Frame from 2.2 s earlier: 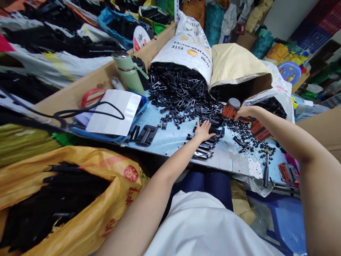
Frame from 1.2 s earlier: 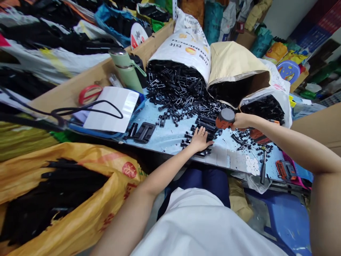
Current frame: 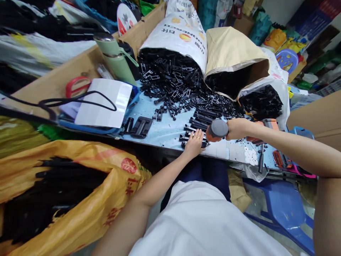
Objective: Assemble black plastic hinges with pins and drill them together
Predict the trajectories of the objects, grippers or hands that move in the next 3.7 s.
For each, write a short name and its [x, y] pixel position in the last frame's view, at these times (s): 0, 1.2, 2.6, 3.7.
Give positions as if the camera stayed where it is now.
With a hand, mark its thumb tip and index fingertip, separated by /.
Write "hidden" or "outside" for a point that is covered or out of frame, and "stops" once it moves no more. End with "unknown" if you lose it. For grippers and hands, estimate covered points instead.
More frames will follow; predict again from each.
orange cordless drill: [234, 130] hidden [281, 145] [281, 145]
bunch of assembled black hinges: [199, 128] [199, 128] [189, 145] hidden
left hand: [204, 148]/[203, 133] [194, 144]/[190, 138] [192, 154]/[188, 150] unknown

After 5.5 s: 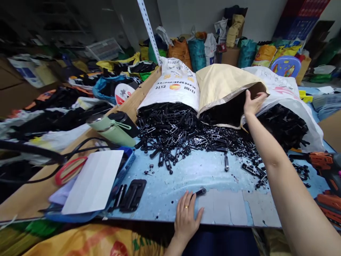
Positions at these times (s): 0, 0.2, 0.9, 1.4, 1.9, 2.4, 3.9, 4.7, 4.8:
beige sack of parts: [226, 94] [227, 93] [219, 97] [212, 100] stops
short black hinge link: [198, 193] [198, 193] [198, 193] [198, 193] [198, 193] [196, 192] [223, 207] hidden hidden
black hinge channel piece: hidden hidden hidden hidden hidden [217, 180] [223, 196] [219, 204] [220, 206]
left hand: [199, 208]/[196, 193] [199, 208]/[196, 193] [203, 205]/[196, 191] [200, 203]/[196, 190] [200, 201]/[196, 189] [199, 193]/[198, 186] [218, 210]/[220, 191] [211, 206]/[218, 199] [214, 208]/[219, 201]
right hand: [246, 94]/[253, 95] [257, 96]/[271, 94] unknown

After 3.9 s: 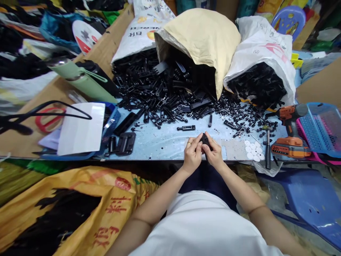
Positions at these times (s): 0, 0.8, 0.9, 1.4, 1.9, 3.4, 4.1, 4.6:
short black hinge link: [202, 140] hidden hidden hidden hidden [200, 156] stops
black hinge channel piece: [206, 141] [204, 151] [204, 152] [197, 150] [195, 152] [207, 151] stops
long black hinge arm: hidden hidden [251, 121] [215, 157] [216, 157] [225, 157] [225, 157] [222, 156]
small metal pin: hidden hidden hidden hidden hidden [251, 126] [224, 142] [220, 149]
left hand: [199, 143]/[201, 133] [196, 149]/[202, 146] [198, 151]/[203, 147] [208, 153]/[210, 147] [213, 160]/[209, 150] [220, 117]/[221, 119] [190, 146]/[194, 145] [195, 146]/[199, 145]

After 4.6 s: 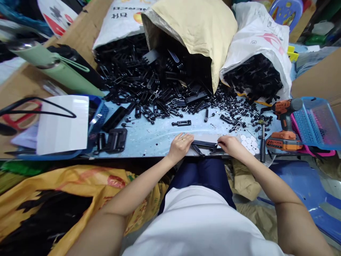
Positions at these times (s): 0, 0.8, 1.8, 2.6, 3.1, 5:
black hinge channel piece: [204, 144] [201, 144] [194, 144] [209, 166] [197, 151] [194, 121]
left hand: [192, 141]/[196, 140] [214, 152]/[213, 142] [198, 151]/[196, 154] [206, 159]/[203, 163] [201, 184]/[210, 154] [181, 139]/[180, 134]
right hand: [219, 144]/[217, 145] [218, 151]/[213, 143] [192, 148]/[188, 140] [228, 172]/[230, 165] [192, 151]/[188, 144] unknown

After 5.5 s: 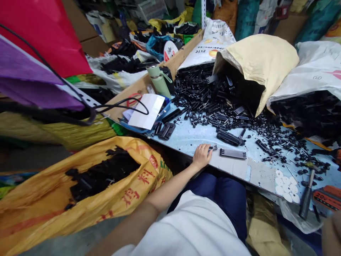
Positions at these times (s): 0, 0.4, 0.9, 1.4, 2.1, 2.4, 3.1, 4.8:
short black hinge link: [213, 148] [208, 150] [210, 150] [212, 149] [214, 142] [218, 146] [231, 155] hidden
black hinge channel piece: [233, 154] [233, 154] [233, 154] [228, 156] [229, 165] [230, 160] [234, 158] [230, 164]
left hand: [211, 150]/[211, 145] [218, 151]/[219, 146] [240, 166]/[234, 171] [213, 151]/[211, 149] [213, 144]/[217, 139] unknown

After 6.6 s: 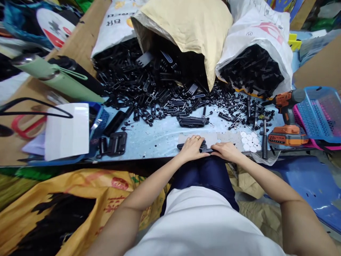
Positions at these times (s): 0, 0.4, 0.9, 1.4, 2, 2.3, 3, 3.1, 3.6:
long black hinge arm: [212, 150] [212, 147] [212, 149] [217, 146] [217, 146] [217, 146] [220, 147] stops
small metal pin: hidden hidden hidden hidden [216, 127] [209, 141] hidden hidden hidden
left hand: [209, 155]/[204, 143] [207, 153]/[202, 143] [211, 151]/[208, 140] [190, 103]/[192, 100] [213, 103]/[215, 105] [203, 111]/[205, 109] [180, 144]/[185, 146] [181, 143]/[185, 146] [192, 154]/[190, 159]
right hand: [211, 154]/[212, 150] [209, 150]/[211, 148] [212, 151]/[213, 148] [215, 122]/[212, 120] [216, 125]/[217, 127] [210, 139]/[212, 143] [211, 148]/[206, 144] [210, 149]/[206, 144] [184, 152]/[180, 143]

